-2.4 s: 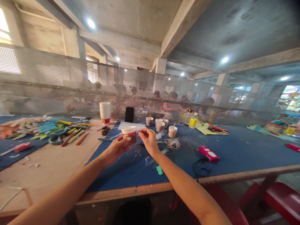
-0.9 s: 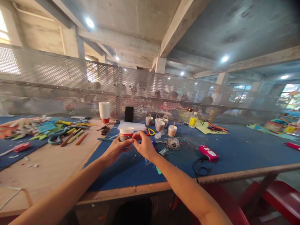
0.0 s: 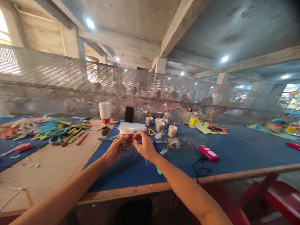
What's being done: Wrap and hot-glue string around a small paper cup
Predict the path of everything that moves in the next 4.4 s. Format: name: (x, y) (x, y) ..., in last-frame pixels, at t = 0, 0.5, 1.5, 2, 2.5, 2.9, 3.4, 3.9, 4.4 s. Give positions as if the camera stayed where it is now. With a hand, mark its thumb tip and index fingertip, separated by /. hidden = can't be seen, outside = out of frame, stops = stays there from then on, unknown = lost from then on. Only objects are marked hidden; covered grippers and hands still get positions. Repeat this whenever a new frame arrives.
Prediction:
blue hot glue gun: hidden hidden (150, 128) (145, 136) (142, 138) stops
left hand: (129, 136)/(132, 136) (127, 135)/(132, 136) (123, 133)/(128, 133) (124, 134)/(129, 134) (126, 135)/(130, 135) (127, 135)/(131, 135) (130, 139)/(131, 134) stops
right hand: (134, 141)/(134, 139) (138, 137)/(138, 136) (152, 132)/(151, 135) (144, 142)/(143, 142) stops

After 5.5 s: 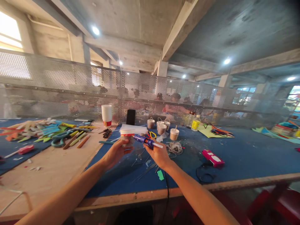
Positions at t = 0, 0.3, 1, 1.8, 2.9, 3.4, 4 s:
blue hot glue gun: (146, 141) (150, 132) (144, 144) (138, 150) stops
left hand: (128, 141)/(131, 138) (128, 140)/(131, 138) (128, 138)/(127, 135) (132, 141)/(130, 135) (134, 144)/(133, 135) stops
right hand: (145, 145)/(146, 143) (149, 138)/(150, 142) (146, 147)/(152, 152) (141, 137)/(142, 138) (138, 137)/(138, 138) stops

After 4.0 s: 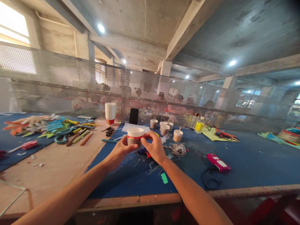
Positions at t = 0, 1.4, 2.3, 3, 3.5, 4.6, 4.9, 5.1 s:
small twine-wrapped paper cup with red band: (135, 136) (135, 137) (134, 136) (134, 137) (134, 136) (130, 135) stops
left hand: (138, 145)/(139, 136) (139, 147)/(139, 137) (138, 146)/(140, 136) (139, 146)/(139, 135) (138, 145)/(140, 135) (132, 140)/(138, 135) stops
right hand: (142, 138)/(143, 140) (142, 139)/(145, 140) (141, 139)/(145, 137) (140, 139)/(145, 138) (141, 140)/(145, 137) (139, 143)/(142, 139) (141, 142)/(142, 138) (150, 143)/(151, 141)

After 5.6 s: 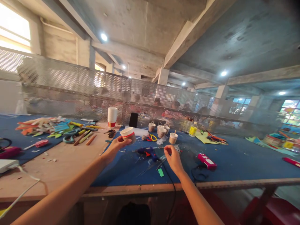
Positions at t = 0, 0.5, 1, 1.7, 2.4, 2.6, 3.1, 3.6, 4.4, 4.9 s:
small twine-wrapped paper cup with red band: (128, 134) (123, 148) stops
tangled bundle of string: (176, 149) (176, 149) (174, 150) (173, 149) (168, 149) (167, 147) (168, 149) (169, 147) (165, 153) (168, 150)
left hand: (131, 140)/(132, 136) (125, 156)/(122, 148) (116, 151)/(111, 141) (127, 163)/(126, 156) (163, 143)/(160, 146) (160, 141)/(158, 144) (158, 140)/(157, 141) (163, 146)/(162, 142) (161, 144)/(159, 145) (158, 142)/(158, 143)
right hand: (165, 150)/(165, 149) (172, 148)/(171, 148) (178, 151)/(176, 150) (174, 146)/(174, 148) (168, 135)/(168, 138) (171, 133)/(169, 136) (176, 131)/(174, 131) (172, 132)/(170, 129) (162, 146)/(162, 135) (177, 140)/(177, 140)

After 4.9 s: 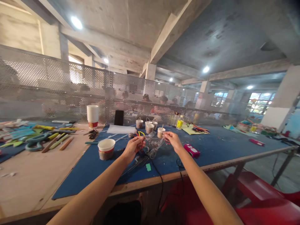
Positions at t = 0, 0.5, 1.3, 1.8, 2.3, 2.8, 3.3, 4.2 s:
tangled bundle of string: (153, 145) (148, 146) (162, 146) (160, 141) (165, 139) (156, 148) (158, 144) (158, 149)
left hand: (144, 138)/(144, 139) (144, 137)/(145, 137) (149, 142)/(147, 140) (153, 140)/(155, 139) (154, 148)/(158, 143) (157, 133)/(157, 128) (157, 144)/(155, 145) (152, 119)/(153, 123)
right hand: (164, 134)/(164, 134) (146, 144)/(145, 143) (162, 122)/(159, 126) (168, 111)/(162, 114) (172, 104)/(166, 107) (161, 114)/(156, 118) (172, 105)/(166, 106) (164, 123)/(166, 131)

